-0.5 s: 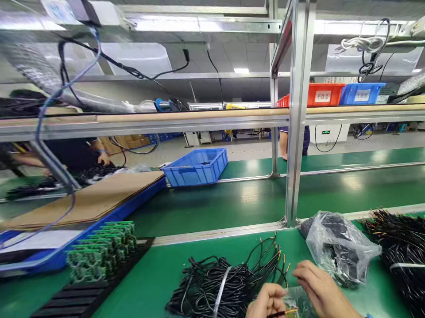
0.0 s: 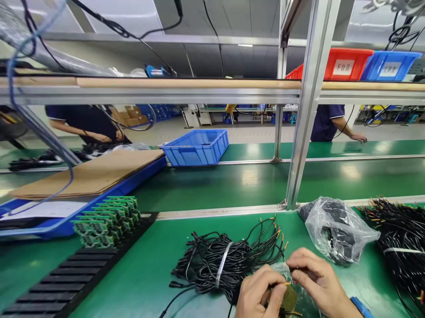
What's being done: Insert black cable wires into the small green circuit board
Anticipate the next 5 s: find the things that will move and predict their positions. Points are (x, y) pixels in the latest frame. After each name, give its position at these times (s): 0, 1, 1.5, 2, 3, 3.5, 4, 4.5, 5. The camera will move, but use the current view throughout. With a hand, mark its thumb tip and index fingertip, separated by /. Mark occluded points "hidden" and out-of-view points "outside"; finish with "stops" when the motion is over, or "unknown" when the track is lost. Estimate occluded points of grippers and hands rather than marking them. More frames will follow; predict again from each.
black cable with stripped wire ends: (279, 286) (279, 284) (278, 285) (277, 285) (279, 268) (282, 277) (281, 269) (279, 277) (278, 277)
small black strain-relief grommet: hidden (291, 276) (291, 277) (290, 280) (285, 266) (287, 277) (290, 269) (285, 278) (282, 278)
right hand: (294, 275)/(285, 270) (294, 283)/(289, 275) (294, 284)/(288, 278) (293, 286)/(287, 281) (285, 271)/(279, 267) (283, 280)/(276, 279) (289, 274)/(287, 273) (285, 282)/(285, 287) (283, 282)/(280, 287)

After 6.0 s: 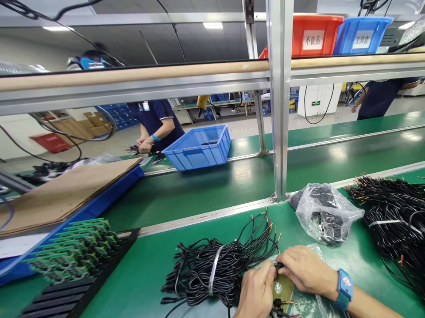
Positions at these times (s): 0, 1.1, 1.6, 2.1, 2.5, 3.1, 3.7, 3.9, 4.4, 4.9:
black cable with stripped wire ends: (274, 265) (275, 270) (277, 270) (276, 268) (275, 268) (276, 267) (274, 269) (276, 268) (277, 292) hidden
small black strain-relief grommet: (280, 265) (279, 269) (280, 269) (280, 267) (278, 267) (280, 267) (278, 268) (279, 267) (280, 294) hidden
left hand: (272, 267)/(271, 283) (271, 273)/(271, 287) (273, 270)/(272, 286) (272, 269)/(271, 285) (271, 269)/(271, 285) (272, 269)/(272, 285) (272, 269)/(272, 286) (271, 268)/(272, 284) (271, 283)/(269, 299) (270, 266)/(275, 262)
right hand: (279, 270)/(282, 270) (281, 274)/(286, 278) (278, 278)/(283, 276) (282, 272)/(282, 275) (279, 273)/(282, 278) (281, 271)/(281, 274) (278, 274)/(278, 279) (287, 263)/(285, 253) (315, 224)/(314, 223) (315, 223)/(315, 220)

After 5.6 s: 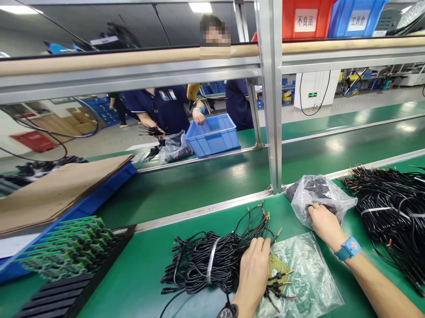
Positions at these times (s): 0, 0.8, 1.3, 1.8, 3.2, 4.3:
black cable with stripped wire ends: hidden (267, 262) (266, 261) (270, 271) (267, 261) (270, 261)
small black strain-relief grommet: hidden hidden hidden (288, 230) (272, 258) hidden
left hand: (264, 250)/(270, 242) (258, 266)/(263, 275) (252, 268)/(262, 271) (272, 274)/(276, 262) (267, 262)/(270, 269) (265, 260)/(267, 273)
right hand: (315, 214)/(311, 216) (276, 265)/(277, 263) (276, 270)/(275, 269) (281, 233)/(280, 236) (276, 262)/(266, 260) (274, 263)/(274, 266)

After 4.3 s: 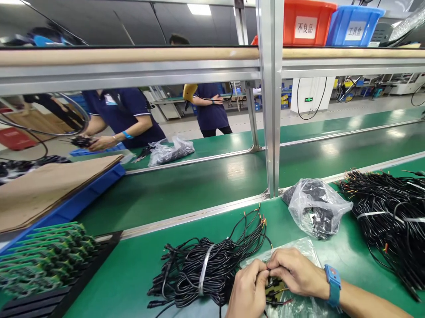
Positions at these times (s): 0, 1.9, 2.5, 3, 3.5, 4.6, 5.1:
black cable with stripped wire ends: (268, 269) hidden (265, 266) (266, 267) (266, 265) (269, 290) hidden
small black strain-relief grommet: hidden hidden (270, 265) (271, 265) (271, 263) (273, 288) hidden

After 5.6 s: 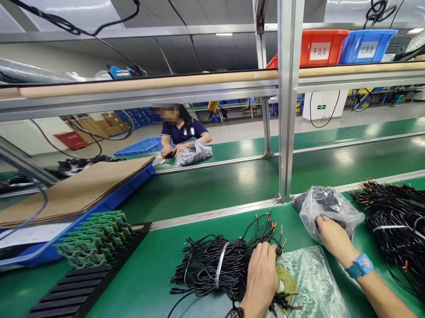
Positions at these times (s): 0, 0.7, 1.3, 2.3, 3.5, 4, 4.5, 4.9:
small black strain-relief grommet: hidden hidden hidden (299, 233) (284, 259) stops
left hand: (268, 258)/(277, 253) (271, 278)/(277, 280) (266, 276)/(271, 281) (266, 272)/(271, 276) (278, 264)/(282, 269) (278, 264)/(281, 271) (276, 264)/(279, 271) (270, 272)/(275, 263)
right hand: (324, 227)/(319, 227) (322, 224)/(322, 224) (321, 223)/(320, 225) (299, 235)/(297, 232) (284, 263)/(281, 259) (283, 263)/(281, 259) stops

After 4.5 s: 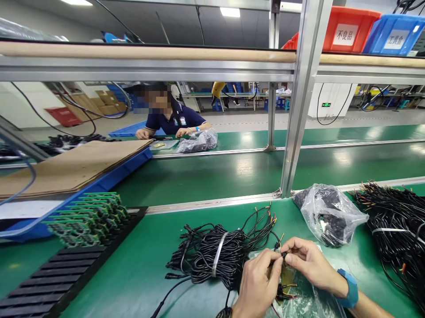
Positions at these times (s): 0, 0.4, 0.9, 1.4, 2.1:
small black strain-relief grommet: (284, 254) (283, 253) (279, 261) (278, 257) (276, 261)
left hand: (278, 259)/(281, 266) (271, 265)/(276, 257) (273, 266)/(276, 259) (266, 260)/(270, 268) (267, 262)/(270, 271)
right hand: (284, 258)/(280, 256) (283, 255)/(280, 255) (279, 264)/(277, 265) (281, 261)/(279, 262) (278, 265)/(275, 267)

